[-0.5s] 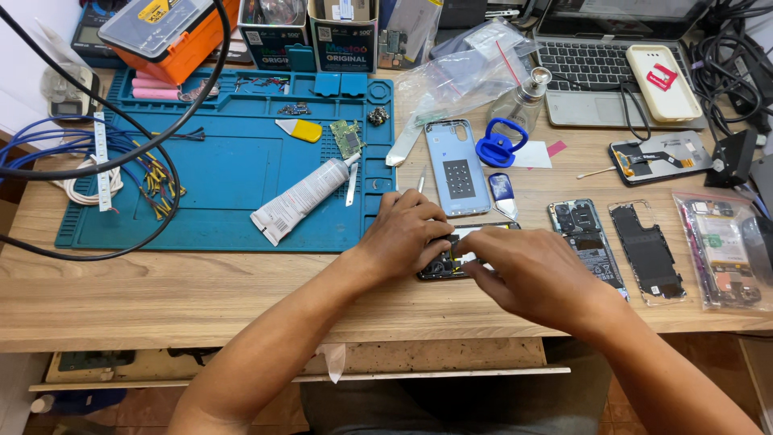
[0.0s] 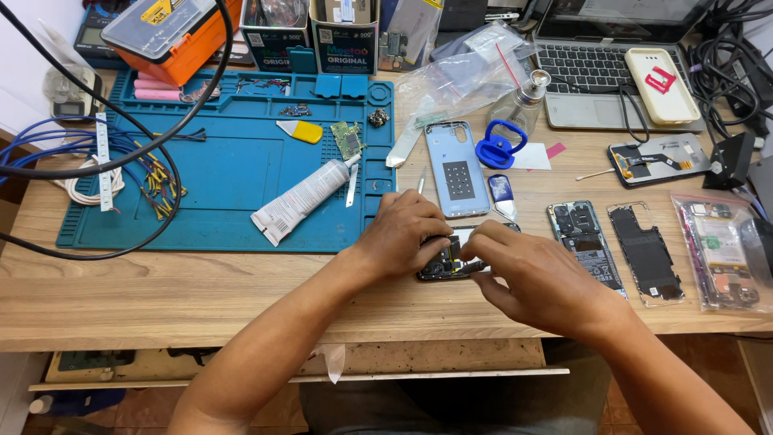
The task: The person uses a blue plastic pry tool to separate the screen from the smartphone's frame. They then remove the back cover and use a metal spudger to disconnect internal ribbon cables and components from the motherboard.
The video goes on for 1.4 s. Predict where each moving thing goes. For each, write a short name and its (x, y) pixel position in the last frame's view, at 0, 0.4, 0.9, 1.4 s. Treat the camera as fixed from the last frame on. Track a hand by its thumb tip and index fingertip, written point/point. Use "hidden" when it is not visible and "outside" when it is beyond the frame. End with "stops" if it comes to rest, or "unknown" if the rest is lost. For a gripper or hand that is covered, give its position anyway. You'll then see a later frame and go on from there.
small black-handled metal spudger: (475, 266) (477, 265) (494, 254) (498, 261)
left hand: (448, 249)/(449, 243) (450, 250)/(452, 244) (463, 273)/(463, 257) (457, 286)/(452, 280)
right hand: (478, 279)/(469, 265) (480, 277)/(473, 267) (504, 266)/(506, 261) (509, 273)/(513, 270)

